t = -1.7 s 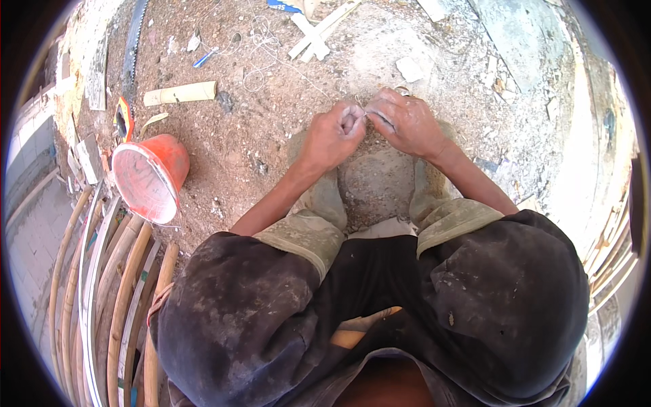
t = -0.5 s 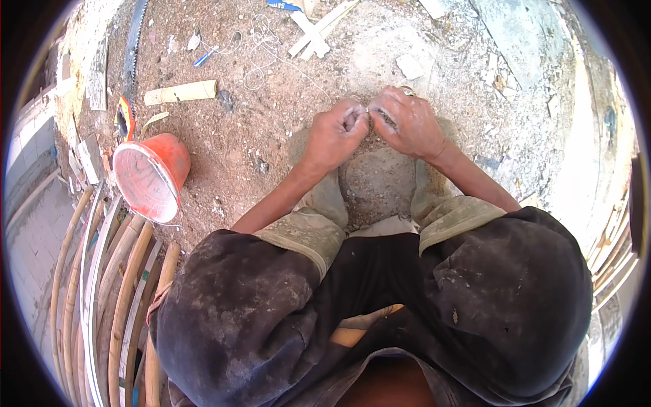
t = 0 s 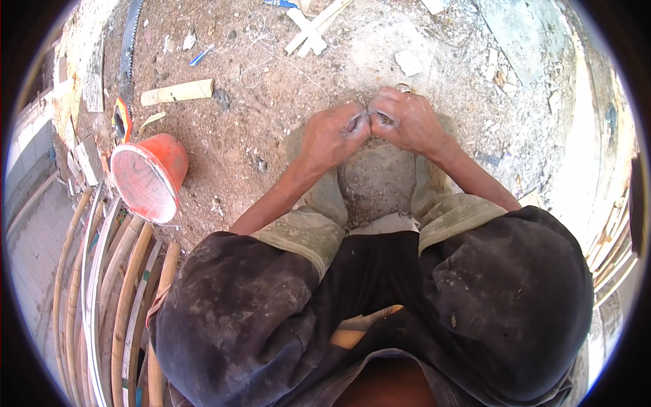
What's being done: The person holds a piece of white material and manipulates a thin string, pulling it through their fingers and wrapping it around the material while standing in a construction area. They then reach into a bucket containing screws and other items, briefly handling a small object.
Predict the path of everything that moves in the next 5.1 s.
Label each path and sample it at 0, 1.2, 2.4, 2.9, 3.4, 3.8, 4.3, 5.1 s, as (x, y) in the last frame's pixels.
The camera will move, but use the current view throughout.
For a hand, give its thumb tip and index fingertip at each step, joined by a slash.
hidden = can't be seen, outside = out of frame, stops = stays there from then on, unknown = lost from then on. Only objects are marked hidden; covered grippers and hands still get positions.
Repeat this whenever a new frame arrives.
white string spool: (409, 63) (410, 63) (409, 129) (419, 56) (393, 142) (397, 168) (426, 72) (402, 170)
thin white string: (367, 112) (373, 96) (365, 104) (393, 101) (384, 124) (388, 137) (411, 110) (394, 144)
left hand: (364, 121)/(362, 115) (347, 114)/(342, 113) (325, 96)/(324, 93) (368, 127)/(369, 122) (377, 130)/(381, 118) (374, 124)/(376, 115) (390, 134)/(392, 126) (380, 132)/(382, 123)
right hand: (376, 118)/(376, 109) (411, 75)/(411, 54) (421, 137)/(417, 120) (422, 71)/(428, 63) (409, 136)/(410, 124) (414, 140)/(416, 130) (427, 88)/(435, 85) (419, 156)/(418, 141)

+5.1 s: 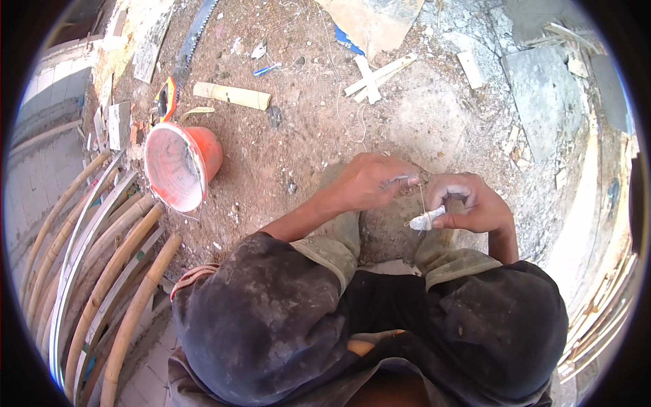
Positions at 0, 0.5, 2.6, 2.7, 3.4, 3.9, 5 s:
white string spool: (426, 219) (451, 142) (424, 218) (430, 201) (418, 177) (413, 137) (418, 135)
thin white string: (422, 197) (432, 165) (422, 194) (419, 170) (374, 129) (395, 149) (388, 154)
left hand: (412, 185)/(414, 178) (415, 186)/(418, 179) (399, 192)/(416, 180) (399, 193)/(416, 181) (400, 184)/(404, 178) (390, 163)/(390, 161) (379, 162)/(387, 158)
right hand: (440, 211)/(442, 198) (449, 159)/(457, 150) (442, 203)/(442, 190) (443, 205)/(445, 190) (427, 182)/(427, 169) (419, 137)/(422, 132) (398, 168)/(398, 158)

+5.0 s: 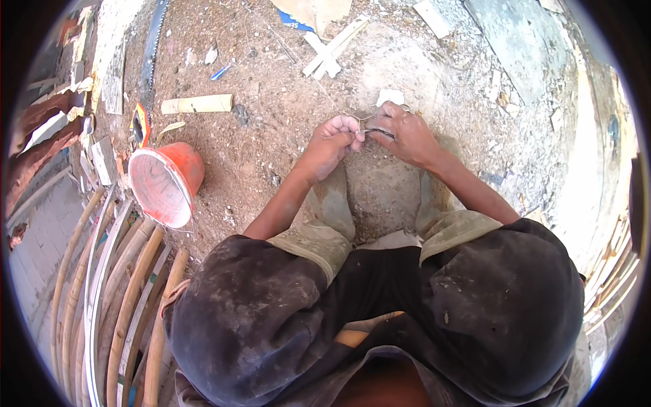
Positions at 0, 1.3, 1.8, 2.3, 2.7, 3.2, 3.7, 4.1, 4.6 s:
white string spool: (390, 98) (389, 99) (456, 63) (417, 93) (406, 138) (437, 96) (416, 155) (434, 190) (414, 147)
thin white string: (361, 124) (357, 121) (372, 103) (381, 88) (399, 121) (424, 128) (406, 135) (428, 153) (423, 148)
left hand: (354, 135)/(361, 129) (341, 137)/(333, 136) (310, 148)/(303, 149) (417, 127)/(381, 41) (380, 120)/(390, 105) (394, 152)/(409, 134) (380, 143)/(397, 123) (382, 157)/(405, 134) (381, 155)/(403, 137)
right hand: (375, 137)/(374, 126) (399, 105)/(400, 89) (454, 69)/(462, 70) (429, 101)/(426, 83) (420, 142)/(414, 129) (432, 124)/(438, 109) (430, 134)/(431, 124) (450, 192)/(453, 171) (433, 142)/(436, 132)

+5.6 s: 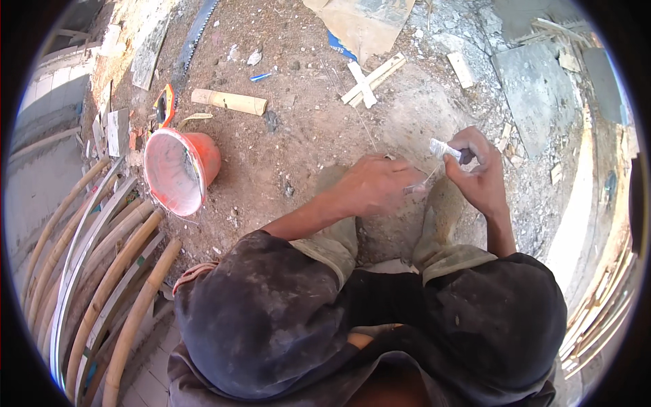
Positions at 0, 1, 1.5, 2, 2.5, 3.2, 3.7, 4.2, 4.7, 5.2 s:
white string spool: (444, 150) (434, 178) (424, 170) (412, 172) (402, 176) (414, 214) (456, 174) stops
thin white string: (431, 175) (410, 184) (402, 161) (396, 157) (382, 177) hidden hidden hidden hidden hidden
left hand: (401, 191)/(415, 184) (411, 190)/(412, 188) (400, 156)/(396, 135) (389, 150)/(391, 150) (386, 150)/(396, 150) (349, 125)/(359, 125) (398, 181)/(402, 176) (333, 86)/(339, 89) (339, 69)/(318, 73) (245, 101)/(246, 107)
right hand: (454, 153)/(460, 145) (446, 181)/(440, 176) (439, 168)/(432, 160) (426, 172)/(420, 163) (412, 179)/(407, 172) (420, 212)/(415, 205) (463, 173)/(461, 168) (461, 174)/(460, 172) (459, 175)/(457, 169) (466, 174)/(464, 167)

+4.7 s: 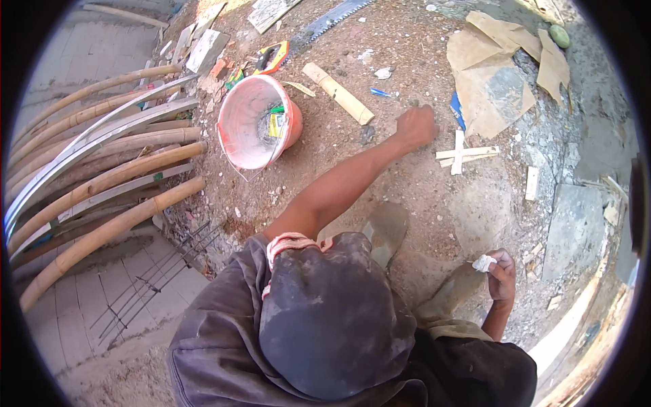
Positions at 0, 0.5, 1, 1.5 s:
white string spool: (484, 264) (487, 266) (487, 260) (497, 258)
orange plastic bucket: (257, 121) (257, 121) (254, 121) (333, 141)
left hand: (444, 129)/(424, 121) (365, 108)/(359, 112) (293, 124)/(277, 117) (356, 193)/(354, 181)
right hand: (489, 265)/(488, 260) (494, 267)/(495, 261) (494, 264)/(495, 257) (503, 262)/(504, 255)

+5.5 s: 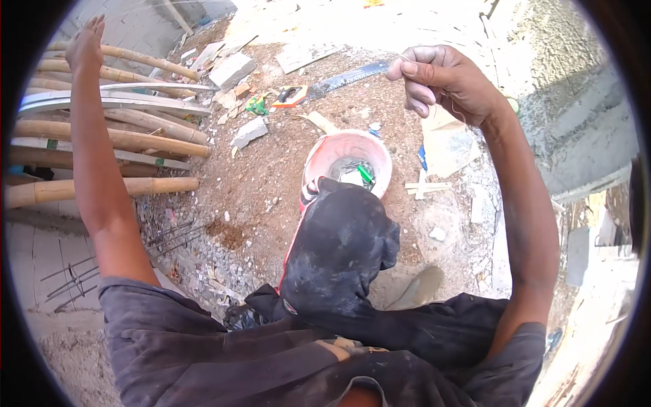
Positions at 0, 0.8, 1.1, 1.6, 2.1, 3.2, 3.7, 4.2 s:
thin white string: (376, 54) (318, 104) (261, 149) (354, 153) (467, 91) (167, 162) hidden hidden
left hand: (83, 22)/(87, 17) (158, 150)/(157, 159) (132, 185)/(134, 192) (139, 206)/(140, 197) (458, 112)/(441, 57) (80, 165)/(64, 170) (368, 283)/(384, 216) (296, 95)/(282, 74)
right hand: (407, 65)/(388, 75) (506, 98)/(498, 100) (533, 102)/(528, 104) (549, 123)/(545, 126) (472, 70)/(448, 69) unknown

